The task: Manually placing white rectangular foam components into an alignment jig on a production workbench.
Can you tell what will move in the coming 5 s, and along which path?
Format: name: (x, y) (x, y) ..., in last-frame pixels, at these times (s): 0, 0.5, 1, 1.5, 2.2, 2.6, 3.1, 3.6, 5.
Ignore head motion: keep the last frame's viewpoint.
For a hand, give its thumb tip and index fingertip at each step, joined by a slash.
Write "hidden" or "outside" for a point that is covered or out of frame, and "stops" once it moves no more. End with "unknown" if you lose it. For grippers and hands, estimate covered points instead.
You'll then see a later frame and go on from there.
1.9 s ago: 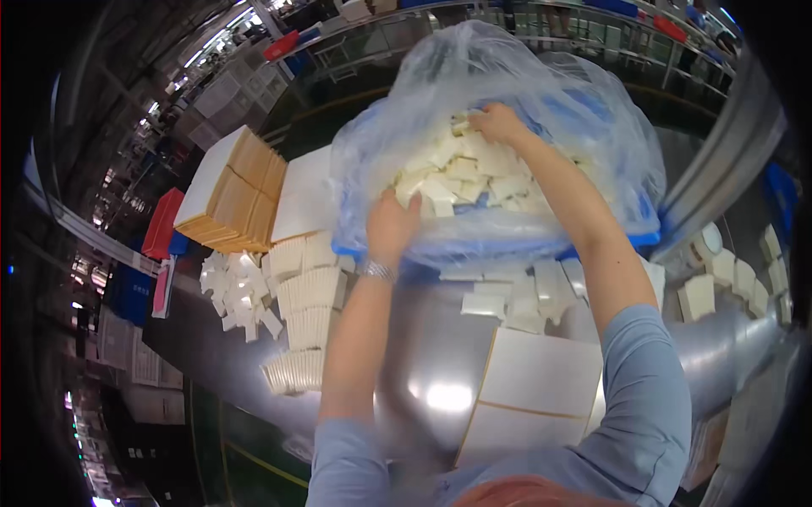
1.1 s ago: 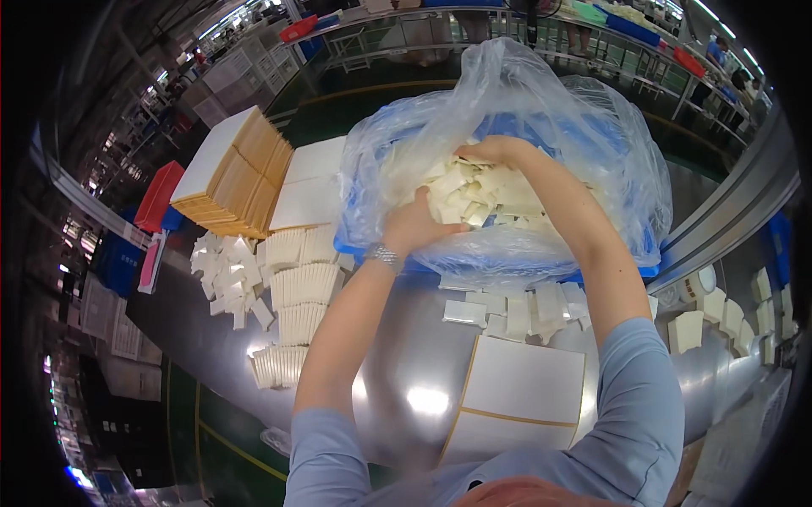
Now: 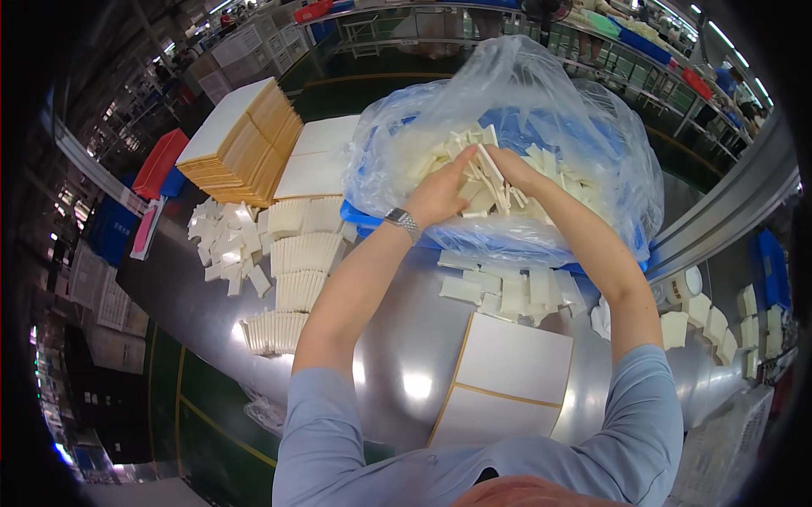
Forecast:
bunch of cream plastic pieces: (482, 177) (528, 183) (473, 313) (489, 340) (508, 381) stops
yellow backing sheet of white foam pads: (507, 392) (507, 392) (507, 392) (497, 403) (506, 429) (497, 414) stops
white foam pad: hidden hidden hidden hidden hidden (528, 391) (568, 354) (517, 411) (497, 435)
cream plastic piece: hidden hidden hidden hidden hidden hidden hidden (494, 276) (495, 437)
left hand: (466, 207)/(470, 148) (498, 206)/(511, 150) (462, 307)/(460, 266) (460, 332)/(446, 290) (509, 410)/(521, 380) (491, 402)/(500, 369) (493, 404)/(502, 371) (501, 307)/(514, 296) (485, 441)/(496, 413)
right hand: (481, 148)/(476, 164) (516, 169)/(508, 153) (470, 273)/(481, 268) (511, 335)/(516, 313) (534, 412)/(538, 400) (551, 399)/(541, 387) (584, 356)/(569, 353) (536, 421)/(537, 421) (514, 445)/(516, 432)

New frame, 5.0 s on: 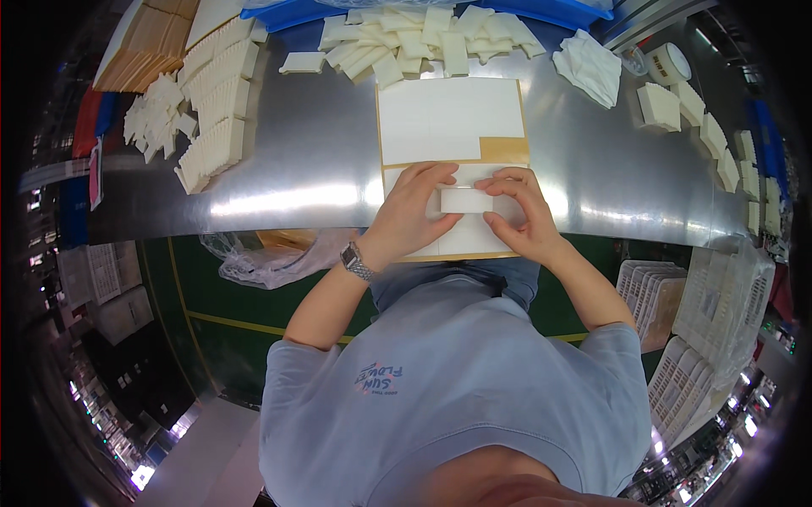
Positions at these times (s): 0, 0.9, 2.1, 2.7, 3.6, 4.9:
white foam pad: (500, 128) (500, 128) (512, 93) (515, 165) (511, 170) (457, 190)
cream plastic piece: hidden hidden (438, 27) (439, 26) (466, 200) (457, 195)
left hand: (454, 213)/(456, 167) (452, 214)/(456, 169) (445, 210)/(465, 190) (461, 71)/(443, 62) (455, 223)/(459, 185) (449, 207)/(448, 172)
right hand: (491, 216)/(489, 193) (489, 213)/(484, 192) (531, 104)/(526, 86) (526, 183)/(523, 158) (512, 203)/(524, 180) (479, 204)/(471, 189)

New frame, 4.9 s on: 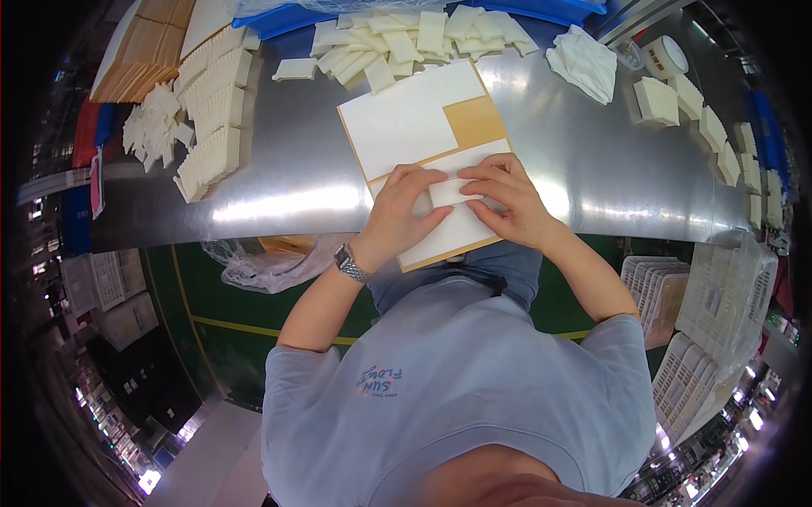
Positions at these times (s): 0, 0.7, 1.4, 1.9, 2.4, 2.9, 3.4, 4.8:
white foam pad: (462, 91) (462, 91) (550, 97) (530, 160) (517, 157) (494, 175) (459, 198) (464, 196)
white foam pad: hidden hidden (487, 85) (487, 85) (487, 85) (487, 85) (487, 85) (482, 59)
cream plastic piece: (431, 32) (431, 32) (431, 32) (439, 65) (461, 199) (456, 199) (458, 204) hidden
left hand: (445, 209)/(442, 174) (440, 219)/(457, 199) (444, 154)/(445, 133) (429, 87)/(426, 65) (445, 218)/(460, 189) (440, 215)/(446, 173) (443, 213)/(447, 166) (444, 218)/(463, 199)
right hand: (475, 205)/(467, 191) (479, 210)/(479, 176) (571, 92)/(556, 80) (527, 174)/(535, 146) (507, 182)/(522, 164) (504, 194)/(507, 177) (474, 214)/(476, 191) (496, 63)/(495, 45)

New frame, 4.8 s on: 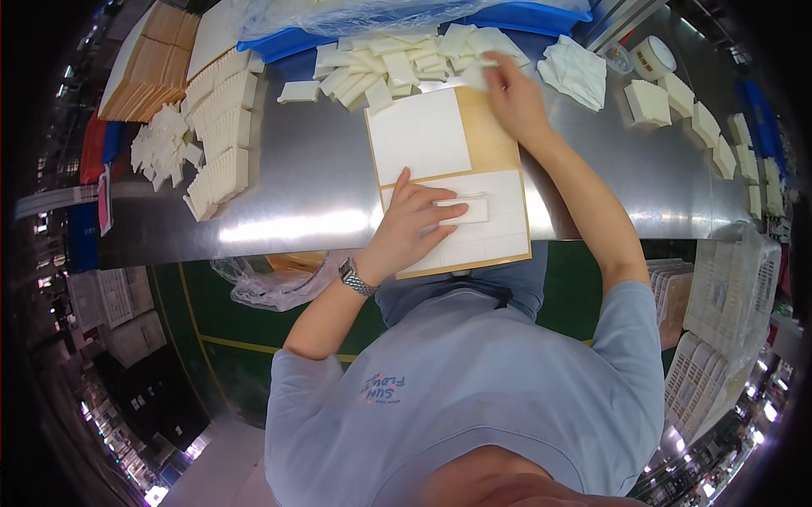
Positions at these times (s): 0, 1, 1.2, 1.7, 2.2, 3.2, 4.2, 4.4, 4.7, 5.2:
white foam pad: (475, 76) (526, 172) (518, 172) (502, 169) (460, 203) (462, 201) (466, 196) (469, 201) stops
cream plastic piece: (398, 68) (436, 171) (460, 199) (458, 201) (458, 207) hidden hidden hidden hidden hidden
left hand: (446, 232)/(464, 212) (414, 168)/(413, 158) (440, 198)/(441, 189) (449, 223)/(448, 186) (446, 219)/(443, 184) (447, 221)/(457, 199) (450, 218)/(463, 201) (450, 222)/(465, 206) stops
right hand: (488, 78)/(486, 61) (515, 182)/(528, 166) (501, 193)/(523, 176) (505, 191)/(511, 177) (472, 221)/(471, 199) (476, 216)/(484, 176) (470, 130)/(456, 125) (476, 146)/(452, 140) (460, 149)/(441, 144) (464, 137)/(455, 145)

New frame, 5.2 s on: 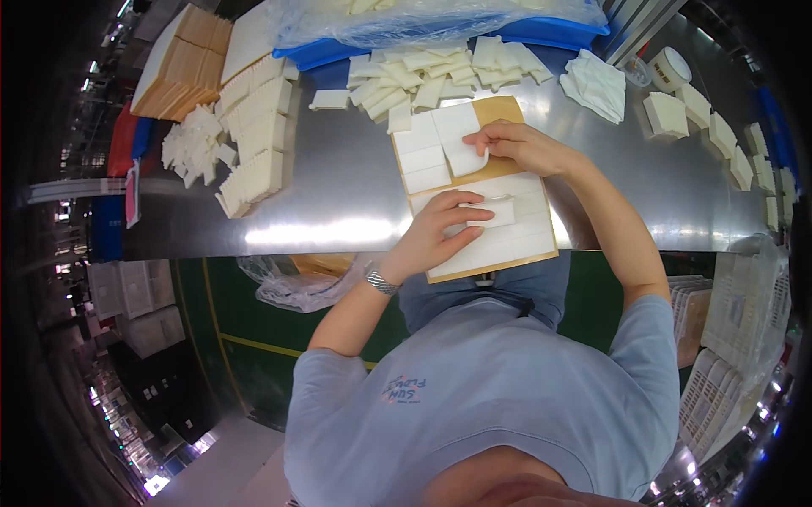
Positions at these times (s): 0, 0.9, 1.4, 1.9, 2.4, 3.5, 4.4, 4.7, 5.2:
white foam pad: (468, 161) (541, 156) (545, 167) (531, 167) (499, 217) (488, 215) (491, 214) (489, 212) (478, 210)
white foam pad: hidden hidden hidden hidden (465, 146) (465, 146) (467, 148) (462, 136) (528, 164)
cream plastic piece: hidden (396, 72) (393, 163) (491, 218) (476, 218) (487, 220) hidden hidden hidden
left hand: (475, 233)/(489, 218) (394, 83)/(395, 73) (376, 152)/(398, 155) (477, 239)/(484, 222) (477, 235)/(472, 200) (479, 235)/(473, 211) (475, 236)/(485, 219) (476, 234)/(485, 215) (409, 123)/(389, 110)
right hand: (492, 149)/(483, 156) (556, 181)/(552, 171) (552, 179)/(552, 180) (536, 189)/(539, 182) (517, 230)/(518, 205) (504, 230)/(500, 206) (485, 145)/(466, 134) (472, 116)/(460, 112) (553, 177)/(539, 164)

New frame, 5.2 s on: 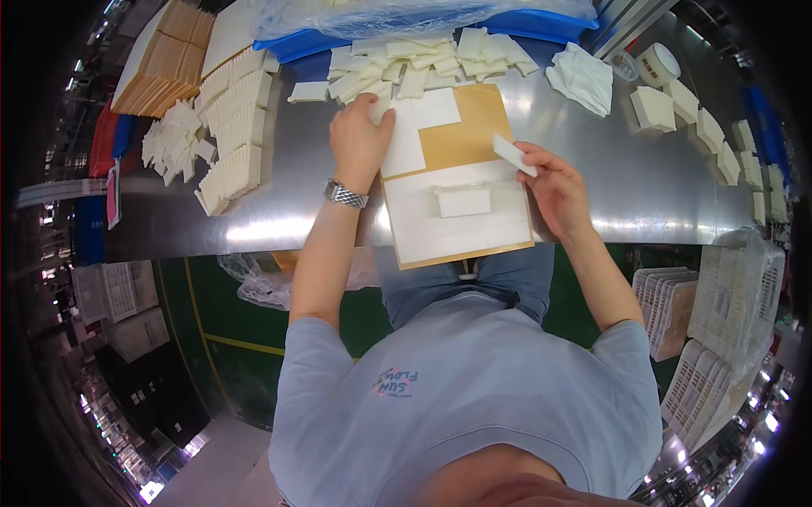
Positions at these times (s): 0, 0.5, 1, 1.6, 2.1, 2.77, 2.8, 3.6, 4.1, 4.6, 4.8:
white foam pad: (515, 156) (494, 167) (492, 168) (502, 158) (485, 203) (468, 207) (468, 207) (468, 204) stops
white foam pad: hidden hidden hidden hidden hidden (443, 115) (443, 115) (443, 115) (443, 115) (481, 78) (536, 112)
cream plastic piece: (379, 103) (393, 174) (475, 203) (473, 205) (454, 206) (464, 210) (464, 210) hidden hidden hidden hidden
left hand: (392, 114)/(371, 101) (378, 190)/(371, 158) (469, 224)/(476, 207) (474, 225)/(475, 205) (453, 225)/(447, 183) (453, 225)/(446, 183) (453, 224)/(446, 184) (453, 224)/(450, 205) (449, 217)/(467, 204) (451, 216)/(466, 200) (395, 137)/(402, 113)
right hand: (540, 169)/(526, 155) (514, 178)/(515, 175) (510, 180)/(512, 177) (522, 170)/(514, 165) (501, 217)/(511, 196) (485, 223)/(486, 202) (485, 223)/(485, 202) (488, 220)/(495, 182) (484, 186)/(477, 165) (492, 76)/(485, 66) (555, 107)/(536, 98)

